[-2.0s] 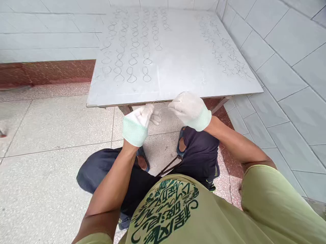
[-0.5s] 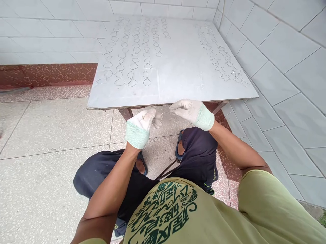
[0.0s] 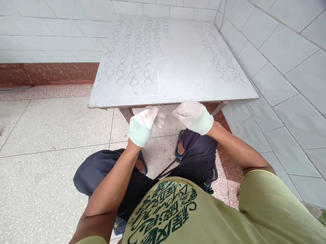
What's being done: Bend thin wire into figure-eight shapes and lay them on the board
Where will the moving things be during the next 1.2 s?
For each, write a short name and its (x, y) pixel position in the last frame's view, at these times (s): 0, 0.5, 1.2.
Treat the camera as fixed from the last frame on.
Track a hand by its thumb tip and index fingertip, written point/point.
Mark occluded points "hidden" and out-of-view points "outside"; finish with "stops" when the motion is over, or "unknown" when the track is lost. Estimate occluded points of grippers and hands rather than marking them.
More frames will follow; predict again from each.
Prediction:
left hand: (159, 105)/(161, 119) (158, 100)/(165, 114) (167, 113)/(164, 121)

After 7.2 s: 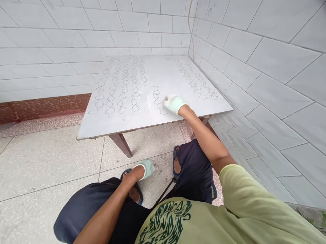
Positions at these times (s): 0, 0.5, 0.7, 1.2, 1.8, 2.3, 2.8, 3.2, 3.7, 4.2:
thin metal wire: hidden (162, 115) (162, 118) (143, 115) (132, 128) (119, 133) (120, 131) (129, 131) (130, 133) (131, 133)

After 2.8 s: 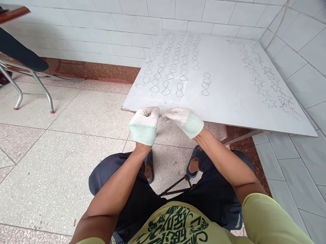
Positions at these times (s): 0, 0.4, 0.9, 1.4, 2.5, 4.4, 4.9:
thin metal wire: (161, 114) (170, 116) (171, 119) (171, 119) (168, 118) (168, 123) (167, 122)
left hand: (157, 108)/(159, 112) (165, 119)/(168, 117) (165, 121)/(168, 121) (164, 121)/(167, 119) (164, 117)/(165, 121) (165, 119)/(171, 123) (163, 119)/(168, 126)
right hand: (161, 115)/(163, 117) (169, 115)/(172, 120) (171, 117)/(180, 120) (169, 118)/(177, 119) (168, 117)/(170, 123) unknown

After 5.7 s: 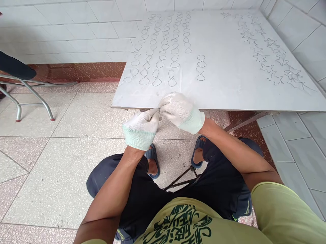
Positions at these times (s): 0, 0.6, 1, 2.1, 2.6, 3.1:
right hand: (160, 111)/(163, 119) (163, 112)/(164, 118) (161, 110)/(162, 118) (161, 111)/(164, 114) (169, 98)/(163, 104) (162, 112)/(165, 118)

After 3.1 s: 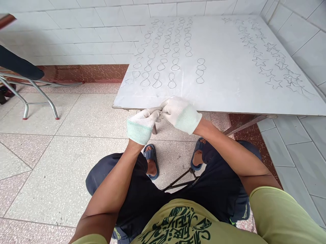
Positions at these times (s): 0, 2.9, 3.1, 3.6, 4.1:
left hand: (158, 111)/(163, 110) (157, 118)/(158, 128) (157, 116)/(156, 128) (159, 113)/(162, 118) (159, 114)/(164, 118)
right hand: (161, 112)/(165, 119) (154, 120)/(154, 125) (151, 119)/(153, 123) (161, 113)/(157, 117) (163, 113)/(156, 117)

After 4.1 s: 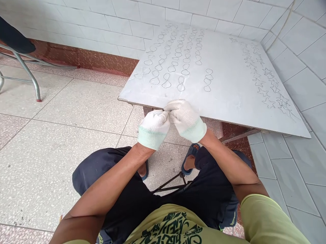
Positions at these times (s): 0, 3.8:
right hand: (170, 114)/(162, 117) (173, 113)/(171, 118)

